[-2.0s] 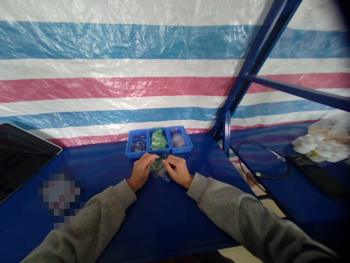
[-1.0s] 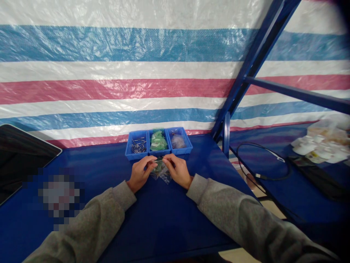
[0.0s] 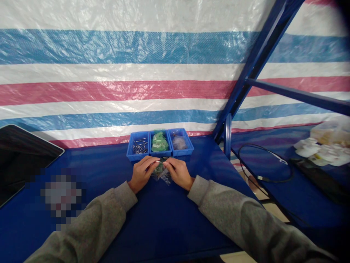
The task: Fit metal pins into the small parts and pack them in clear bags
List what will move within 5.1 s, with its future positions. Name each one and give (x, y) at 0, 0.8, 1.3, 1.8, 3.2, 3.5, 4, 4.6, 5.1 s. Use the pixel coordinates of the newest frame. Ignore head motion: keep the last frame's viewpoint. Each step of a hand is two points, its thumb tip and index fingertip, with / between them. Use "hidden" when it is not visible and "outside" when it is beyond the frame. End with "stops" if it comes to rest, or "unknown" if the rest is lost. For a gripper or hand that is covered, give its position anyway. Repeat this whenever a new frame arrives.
right hand: (165, 164)/(164, 170) (164, 164)/(164, 171) (164, 165)/(161, 167) (164, 165)/(163, 171) (165, 164)/(168, 173) (165, 164)/(169, 173) (165, 164)/(163, 163) (167, 162)/(164, 163) (165, 164)/(162, 167)

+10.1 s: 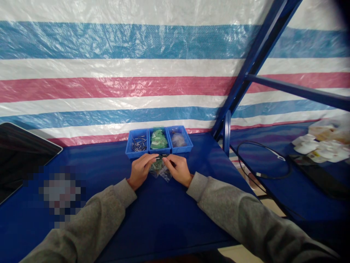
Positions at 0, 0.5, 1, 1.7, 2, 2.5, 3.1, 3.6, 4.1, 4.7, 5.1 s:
left hand: (155, 160)/(158, 156) (154, 162)/(157, 156) (156, 161)/(156, 160) (154, 160)/(154, 161) (155, 161)/(158, 157) (156, 161)/(157, 155) (157, 161)/(158, 161) (157, 161)/(156, 164) (156, 161)/(158, 162) stops
right hand: (165, 160)/(166, 166) (161, 165)/(158, 163) (164, 160)/(160, 162) (165, 159)/(161, 162) (165, 159)/(162, 161) (164, 160)/(160, 160) (165, 159)/(162, 162) (162, 162)/(160, 164) (162, 162)/(164, 169) (161, 165)/(167, 172) (161, 165)/(167, 173)

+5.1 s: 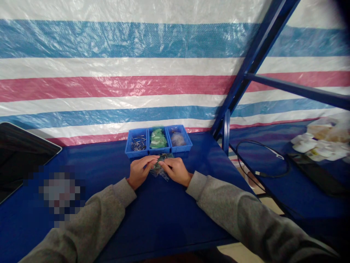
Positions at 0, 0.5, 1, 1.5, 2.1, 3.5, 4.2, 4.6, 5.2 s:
metal pin: hidden hidden hidden hidden (140, 146) (152, 152) (153, 154) hidden hidden
left hand: (155, 162)/(158, 160) (154, 162)/(157, 159) (144, 151)/(145, 148) (144, 149)/(146, 146) (140, 147)/(140, 147) (150, 155)/(153, 153) (152, 157)/(155, 154) (155, 159)/(157, 154) (155, 160)/(155, 159)
right hand: (160, 165)/(166, 173) (161, 163)/(161, 167) (161, 163)/(162, 169) (160, 164)/(161, 169) (161, 163)/(162, 168) (159, 164)/(155, 163) (162, 167)/(154, 162) (164, 158)/(159, 157) (161, 161)/(161, 159)

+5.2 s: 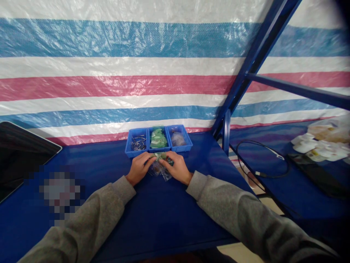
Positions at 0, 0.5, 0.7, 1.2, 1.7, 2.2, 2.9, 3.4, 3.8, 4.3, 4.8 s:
left hand: (155, 160)/(156, 158) (157, 161)/(157, 160) (157, 161)/(157, 160) (155, 160)/(153, 158) (154, 158)/(155, 156) (156, 159)/(155, 159) (154, 158)/(154, 164) stops

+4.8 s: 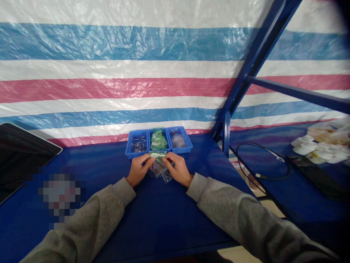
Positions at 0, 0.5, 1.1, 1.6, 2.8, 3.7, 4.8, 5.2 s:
left hand: (154, 159)/(154, 165) (153, 159)/(153, 152) (157, 163)/(159, 157) (155, 160)/(157, 158) (155, 161)/(155, 161) (156, 162)/(155, 161) (157, 163)/(154, 150) (156, 162)/(154, 151)
right hand: (164, 159)/(163, 164) (167, 159)/(163, 153) (167, 159)/(162, 157) (167, 158)/(165, 158) (163, 162)/(162, 162) stops

